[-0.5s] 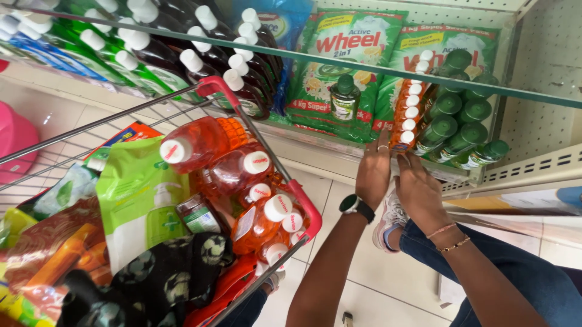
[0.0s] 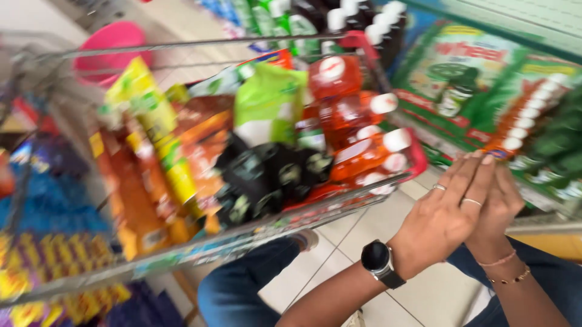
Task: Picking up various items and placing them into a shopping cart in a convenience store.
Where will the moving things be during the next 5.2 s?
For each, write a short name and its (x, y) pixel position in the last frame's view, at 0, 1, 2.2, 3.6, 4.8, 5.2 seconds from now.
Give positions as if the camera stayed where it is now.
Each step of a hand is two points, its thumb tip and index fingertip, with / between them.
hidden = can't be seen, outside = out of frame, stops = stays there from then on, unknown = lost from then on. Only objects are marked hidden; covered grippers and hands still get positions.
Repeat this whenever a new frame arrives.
black patterned cloth: (264, 177) (300, 129) (418, 291) (453, 240) (411, 186) (408, 179)
left hand: (463, 207)/(481, 157) (271, 184)/(244, 147) (413, 270)/(413, 238) (412, 240)/(395, 216) (374, 197)/(353, 201) (375, 194)/(353, 201)
right hand: (456, 168)/(465, 159) (329, 127)/(330, 112) (458, 256)/(447, 238) (435, 256)/(432, 236) (401, 193)/(420, 166) (406, 185)/(417, 161)

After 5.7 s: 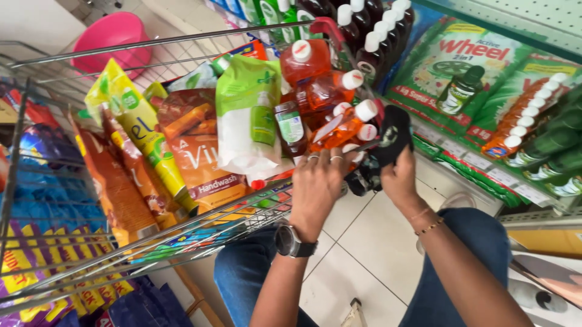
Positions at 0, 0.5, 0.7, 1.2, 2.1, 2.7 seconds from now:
black patterned cloth: (384, 148) (374, 143) (373, 139) (365, 134) (379, 153) (365, 158)
wire shopping cart with red corners: (191, 150) (194, 149) (200, 146) (203, 146) (200, 151) (194, 154)
left hand: (354, 156)/(335, 162) (350, 150)/(330, 158) (350, 145)/(331, 153) (344, 141)/(326, 152) (343, 136)/(326, 150) (340, 132)/(326, 149)
right hand: (387, 152)/(392, 125) (378, 152)/(381, 123) (375, 149)/(378, 123) (368, 143)/(369, 117) (380, 155)/(382, 142) (360, 173)/(359, 166)

